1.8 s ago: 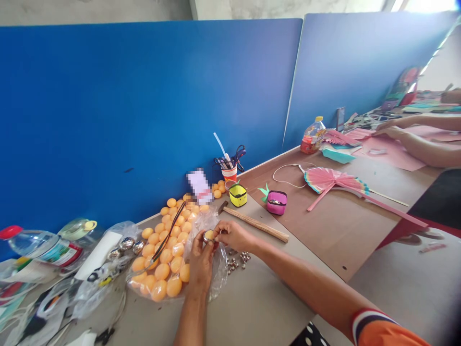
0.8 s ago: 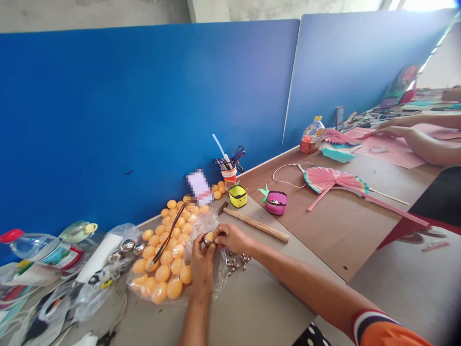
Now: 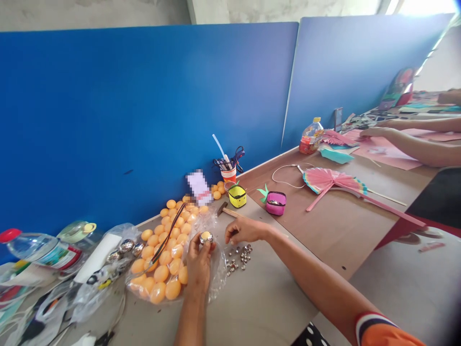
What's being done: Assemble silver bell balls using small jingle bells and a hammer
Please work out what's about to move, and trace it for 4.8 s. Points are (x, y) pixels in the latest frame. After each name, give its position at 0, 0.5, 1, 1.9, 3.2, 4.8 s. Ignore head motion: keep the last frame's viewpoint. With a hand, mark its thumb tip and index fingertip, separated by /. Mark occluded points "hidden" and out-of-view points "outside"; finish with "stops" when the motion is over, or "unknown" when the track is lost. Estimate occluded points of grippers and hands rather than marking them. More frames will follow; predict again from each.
right hand: (232, 244)/(226, 246) (236, 245)/(231, 251) (236, 243)/(230, 249) (216, 242)/(216, 241) (219, 237)/(220, 235) (219, 238)/(218, 237)

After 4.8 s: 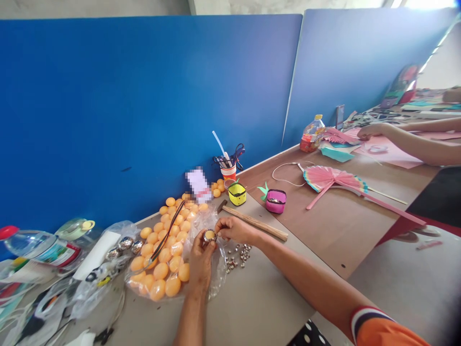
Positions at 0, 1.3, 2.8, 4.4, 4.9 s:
right hand: (218, 236)/(217, 236) (220, 240)/(217, 237) (242, 240)/(234, 243) (214, 240)/(215, 239) (215, 241)/(214, 240)

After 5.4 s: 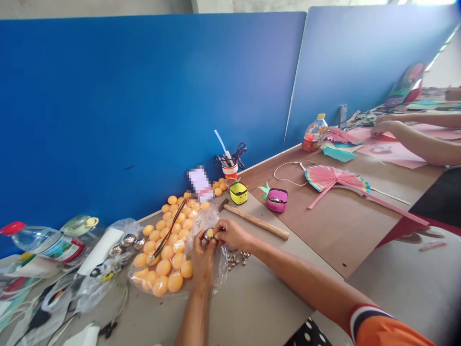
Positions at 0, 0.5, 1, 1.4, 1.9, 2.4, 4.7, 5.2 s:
small silver jingle bell: hidden hidden hidden (223, 227) (216, 232) (215, 234) hidden hidden
right hand: (216, 238)/(216, 235) (233, 235)/(230, 235) (243, 243)/(238, 247) (223, 229)/(226, 228) (217, 236)/(218, 235) (217, 238)/(217, 237) (236, 249)/(229, 254) (227, 236)/(224, 235)

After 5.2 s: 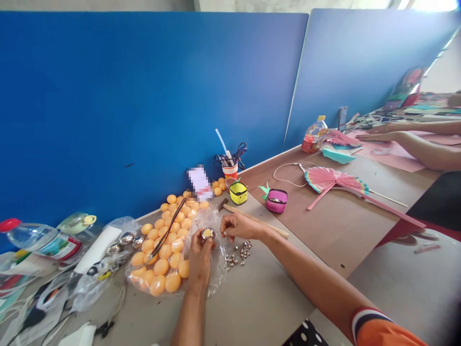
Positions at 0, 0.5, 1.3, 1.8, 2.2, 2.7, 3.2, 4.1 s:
right hand: (226, 235)/(223, 235) (219, 231)/(219, 228) (220, 236)/(217, 236) (218, 236)/(218, 229) (237, 240)/(232, 243) (239, 245)/(236, 250) (220, 235)/(218, 235) (219, 238)/(219, 234)

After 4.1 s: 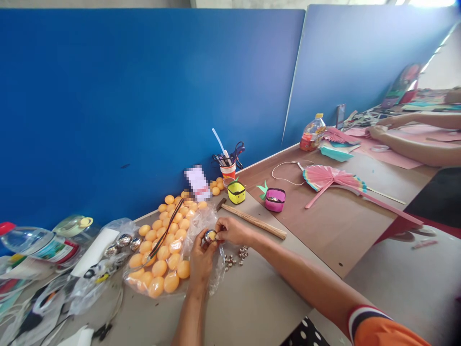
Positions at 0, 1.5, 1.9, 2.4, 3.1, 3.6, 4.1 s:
small silver jingle bell: hidden (222, 231) (218, 228) (213, 232) hidden hidden hidden
left hand: (216, 239)/(208, 228) (212, 236)/(204, 228) (212, 237)/(205, 229) (212, 238)/(207, 228) (215, 240)/(208, 229) (209, 236)/(203, 227) (208, 236)/(202, 228)
right hand: (218, 238)/(218, 235) (225, 234)/(224, 232) (218, 232)/(219, 227) (216, 237)/(214, 237) (220, 237)/(217, 237) (223, 237)/(223, 234) (234, 254)/(226, 262)

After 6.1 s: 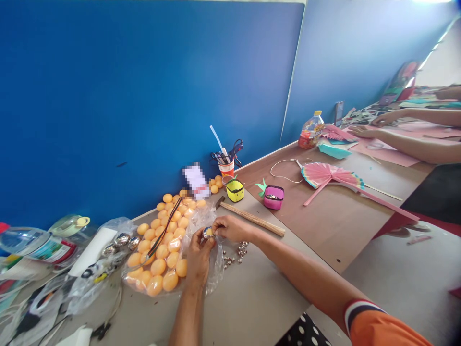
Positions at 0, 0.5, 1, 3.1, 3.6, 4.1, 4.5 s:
right hand: (218, 233)/(215, 236) (220, 233)/(214, 235) (219, 234)/(218, 232) (218, 235)/(215, 236) (219, 235)/(217, 234) (217, 232)/(219, 229) (232, 260)/(227, 260)

